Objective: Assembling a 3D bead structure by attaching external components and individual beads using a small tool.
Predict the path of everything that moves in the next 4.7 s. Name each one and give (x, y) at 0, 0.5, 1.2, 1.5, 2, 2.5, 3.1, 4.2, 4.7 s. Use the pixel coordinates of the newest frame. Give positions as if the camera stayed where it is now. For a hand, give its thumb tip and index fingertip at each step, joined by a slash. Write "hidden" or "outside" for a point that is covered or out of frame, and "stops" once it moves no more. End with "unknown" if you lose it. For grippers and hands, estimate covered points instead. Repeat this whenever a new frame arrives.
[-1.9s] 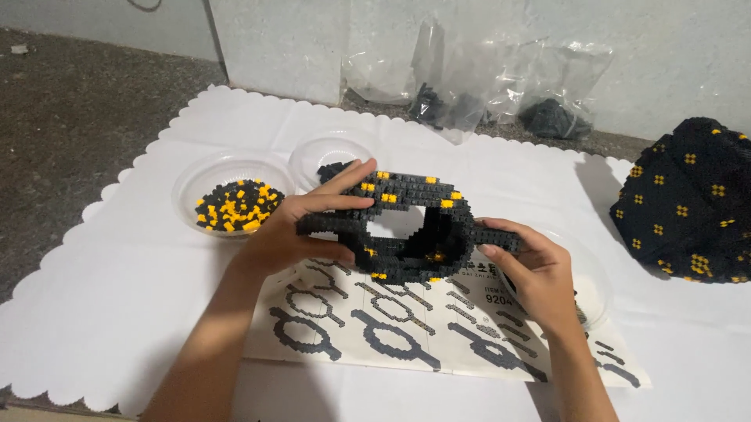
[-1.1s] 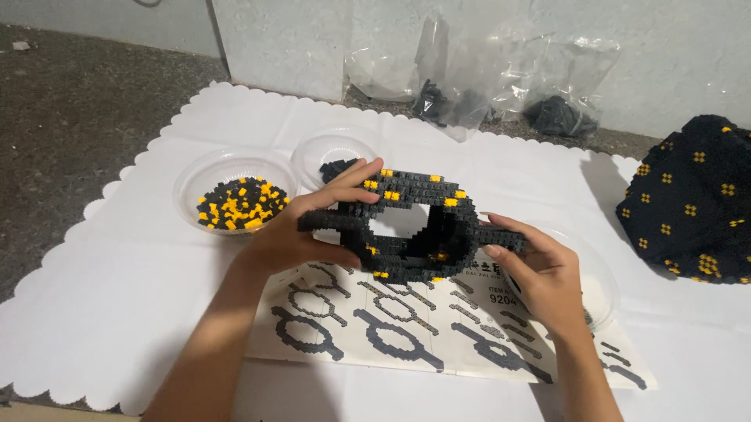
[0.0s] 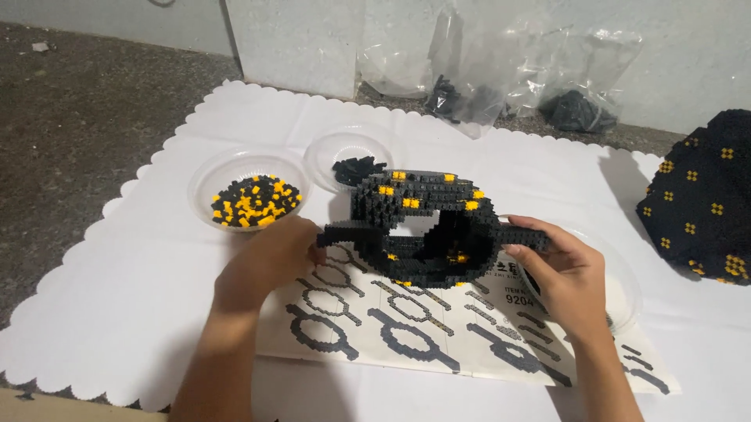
left hand: (312, 269)/(318, 249) (377, 274)/(363, 150) (382, 287)/(407, 196) (384, 283)/(407, 192) stops
right hand: (509, 253)/(516, 220) (511, 257)/(519, 226) (549, 268)/(543, 239) (547, 290)/(547, 270) (542, 272)/(534, 271) (522, 271)/(526, 236) (527, 268)/(531, 242) (539, 264)/(527, 239) (537, 255)/(528, 247)

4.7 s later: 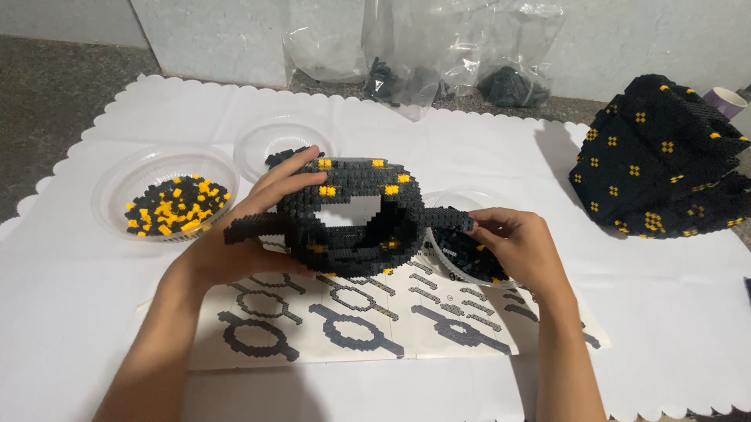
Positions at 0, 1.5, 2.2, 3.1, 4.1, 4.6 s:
tiny black bead: hidden (477, 184) (380, 202) stops
right hand: (472, 230)/(463, 223) (484, 195)/(483, 184) (398, 206)/(421, 166) (397, 202)/(422, 168) (396, 200)/(412, 154) (393, 205)/(411, 160)

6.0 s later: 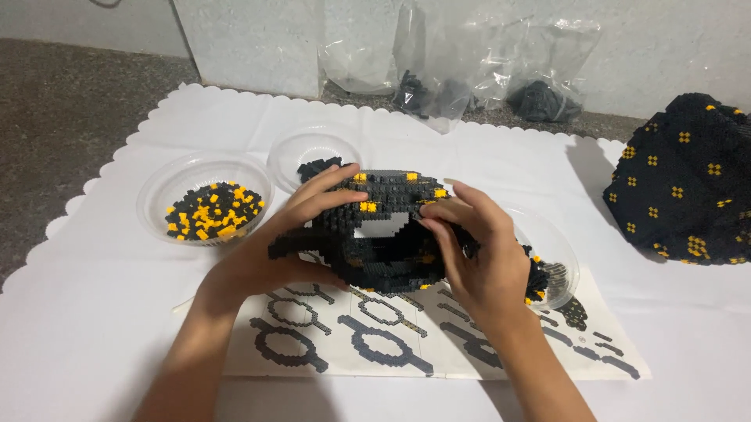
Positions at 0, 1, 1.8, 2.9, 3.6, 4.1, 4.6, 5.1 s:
black and yellow hollow bead structure with two arms: (387, 231) (385, 233) (392, 219) (394, 229) (391, 218) stops
small white mallet: (182, 306) (256, 288) (449, 235) (423, 209) (442, 228) (424, 213) (436, 212) (436, 218)
left hand: (347, 289)/(364, 199) (243, 301)/(258, 296) (384, 249)/(427, 225) (393, 230)/(406, 186) (390, 251)/(431, 207) (403, 230)/(414, 186) (391, 230)/(427, 181) (402, 243)/(427, 198)
right hand: (432, 223)/(460, 189) (422, 224)/(449, 179) (438, 220)/(458, 170) (427, 219)/(453, 175) (434, 221)/(452, 174) (431, 223)/(473, 163) (435, 220)/(466, 167) (432, 221)/(457, 170)

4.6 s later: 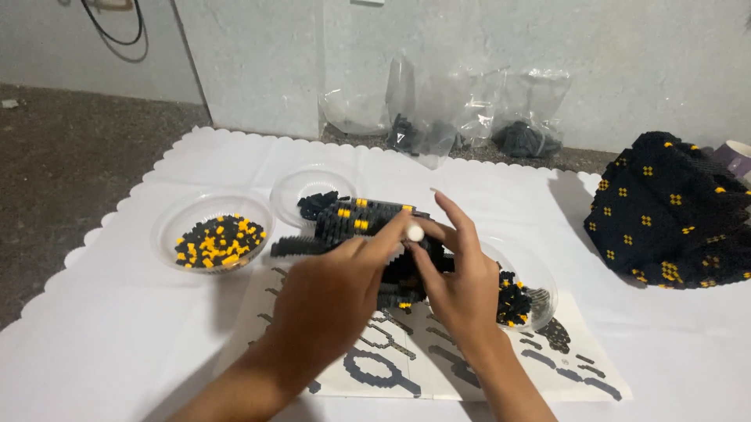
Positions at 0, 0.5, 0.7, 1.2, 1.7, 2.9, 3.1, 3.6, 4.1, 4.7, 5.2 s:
small white mallet: (410, 237) (410, 242) (407, 237) (401, 236) (239, 269) (256, 311) stops
left hand: (375, 254)/(405, 211) (384, 265)/(406, 226) (380, 257)/(401, 215) (385, 251)/(398, 219) (227, 290)/(228, 265) (393, 254)/(394, 235) (382, 275)/(384, 261) (392, 252)/(382, 263) (387, 256)/(376, 262) (394, 249)/(383, 255) (396, 248)/(383, 254)
right hand: (415, 245)/(438, 199) (412, 246)/(430, 202) (409, 247)/(430, 204) (407, 248)/(427, 204) (412, 241)/(417, 212) (416, 251)/(429, 205) (410, 258)/(425, 211) stops

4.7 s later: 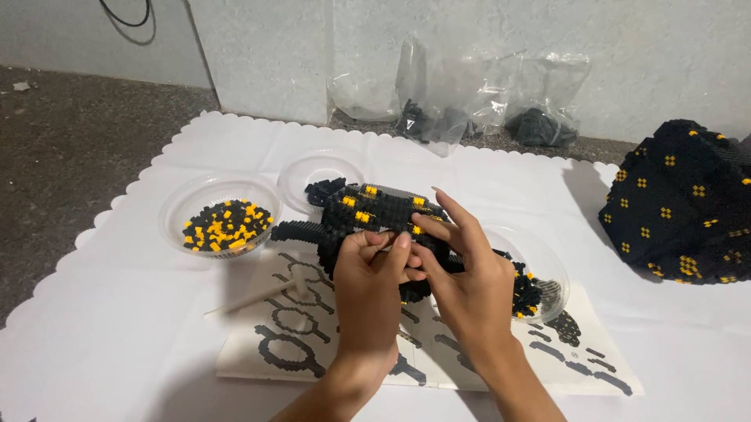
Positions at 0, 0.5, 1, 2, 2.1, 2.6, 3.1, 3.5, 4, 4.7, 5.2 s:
left hand: (402, 236)/(390, 242) (404, 235)/(390, 241) (405, 234)/(388, 240) (403, 222)/(391, 242) (405, 223)/(387, 244) (409, 220)/(392, 236) (399, 218)/(386, 239) (406, 222)/(387, 233) (399, 224)/(387, 231) (400, 215)/(391, 224) (402, 211)/(407, 226)

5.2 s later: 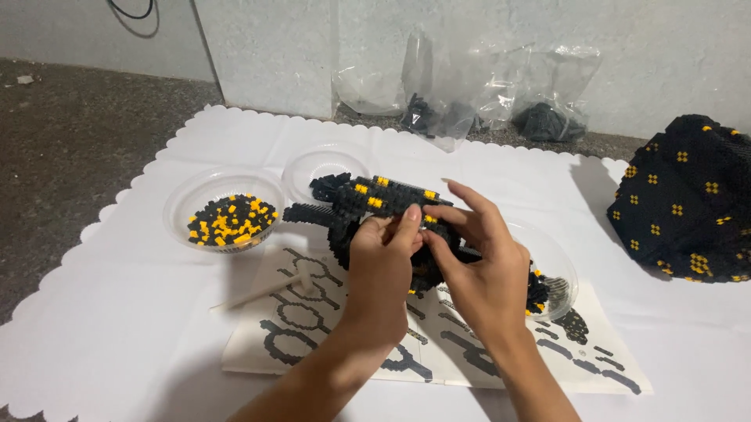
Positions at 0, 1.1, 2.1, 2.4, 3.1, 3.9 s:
black and yellow hollow bead structure with two arms: (393, 219) (394, 233) (390, 238) stops
small white mallet: (265, 291) (265, 291) (402, 210) (395, 226) (394, 236) (392, 229)
left hand: (411, 207)/(415, 222) (358, 285)/(381, 245) (336, 252)/(367, 223) (334, 265)/(357, 230) (323, 278)/(354, 237) (323, 277)/(356, 232)

